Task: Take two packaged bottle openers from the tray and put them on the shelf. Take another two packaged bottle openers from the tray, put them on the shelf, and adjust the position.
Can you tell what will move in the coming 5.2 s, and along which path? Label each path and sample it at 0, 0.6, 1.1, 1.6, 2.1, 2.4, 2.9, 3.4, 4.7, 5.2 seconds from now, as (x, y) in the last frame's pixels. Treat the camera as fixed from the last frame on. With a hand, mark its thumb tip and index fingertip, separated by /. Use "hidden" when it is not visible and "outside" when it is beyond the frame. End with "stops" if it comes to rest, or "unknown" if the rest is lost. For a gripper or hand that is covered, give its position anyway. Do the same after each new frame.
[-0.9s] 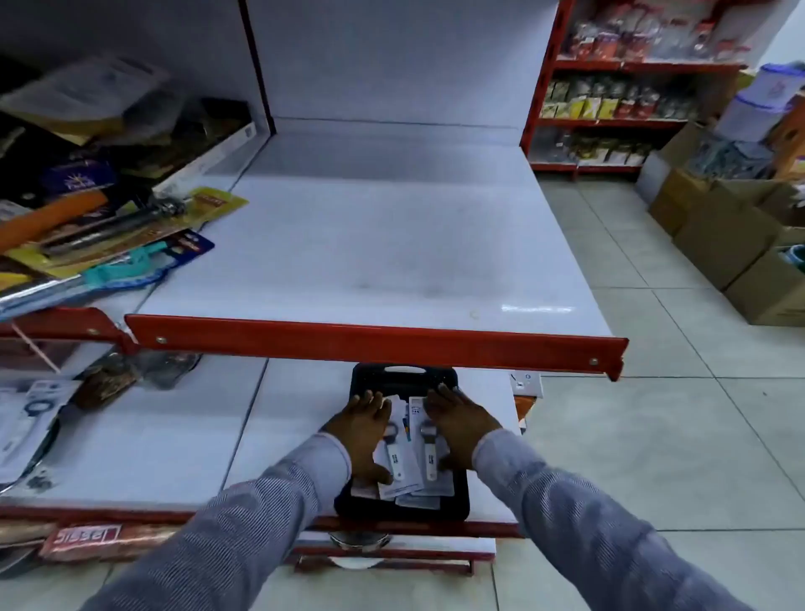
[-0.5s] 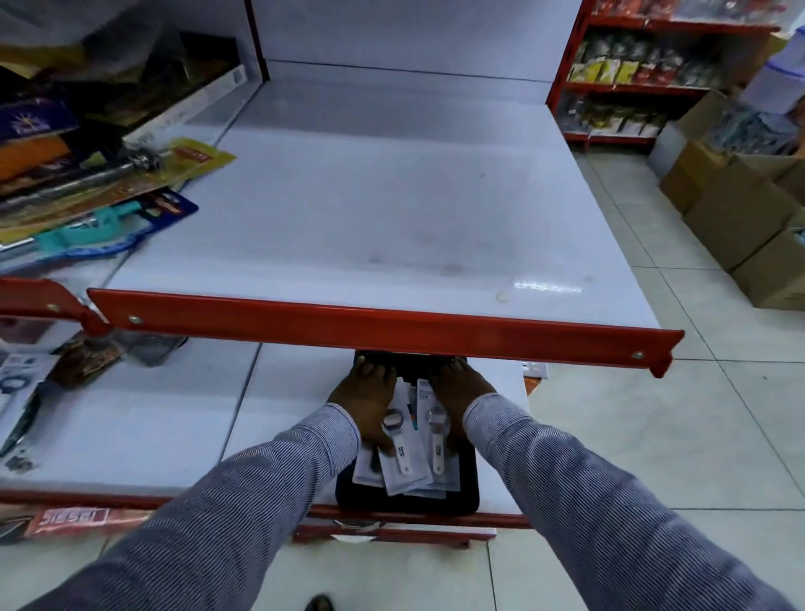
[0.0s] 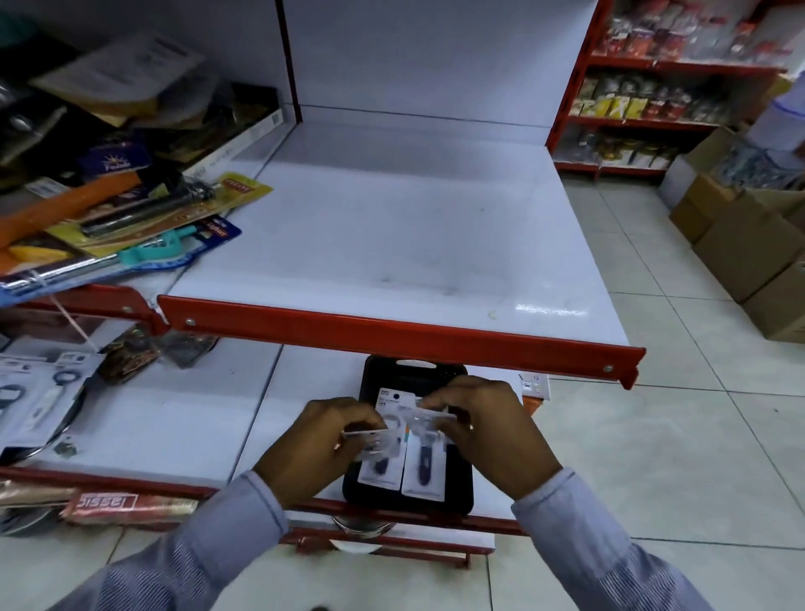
packaged white bottle opener: (374, 441) (351, 236) (359, 256) stops
packaged white bottle opener: (424, 420) (464, 221) (444, 267) stops
packaged dark bottle opener: (381, 464) (381, 464) (381, 464) (381, 464) (381, 464) (389, 438) (382, 443) (452, 308) (502, 286) (500, 294)
packaged dark bottle opener: (425, 462) (425, 462) (425, 462) (425, 462) (425, 462) (425, 448) (429, 433) (573, 298) (580, 297) (582, 304)
left hand: (370, 438)/(387, 433) (352, 152)/(332, 121) (387, 203)/(355, 186) (415, 351)/(388, 257) (394, 460)/(404, 401) (381, 471)/(405, 389) (382, 435)/(400, 420) (425, 242)/(410, 203) (494, 311)/(505, 253) (499, 323)/(509, 259)
right hand: (432, 422)/(417, 406) (501, 142)/(504, 116) (447, 209)/(465, 184) (453, 333)/(487, 256) (429, 464)/(436, 397) (431, 470)/(433, 395) (437, 425)/(427, 413) (579, 220)/(577, 201) (554, 311)/(537, 260) (552, 321)/(537, 269)

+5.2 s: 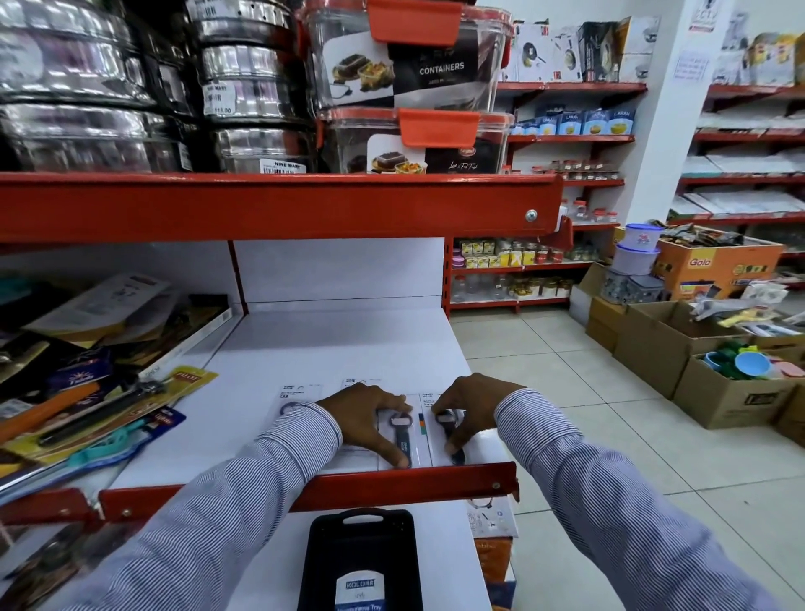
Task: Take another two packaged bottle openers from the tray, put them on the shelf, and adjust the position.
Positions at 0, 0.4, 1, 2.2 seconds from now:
packaged white bottle opener: (289, 413) hidden hidden (301, 439)
packaged white bottle opener: (356, 441) (352, 419) (349, 435) (352, 436)
left hand: (405, 460)/(411, 403) (369, 429)/(372, 383) (355, 466)/(365, 405) (309, 465)/(318, 412)
right hand: (445, 450)/(433, 408) (446, 452)/(412, 407) (447, 452)/(410, 415) (448, 452)/(407, 417)

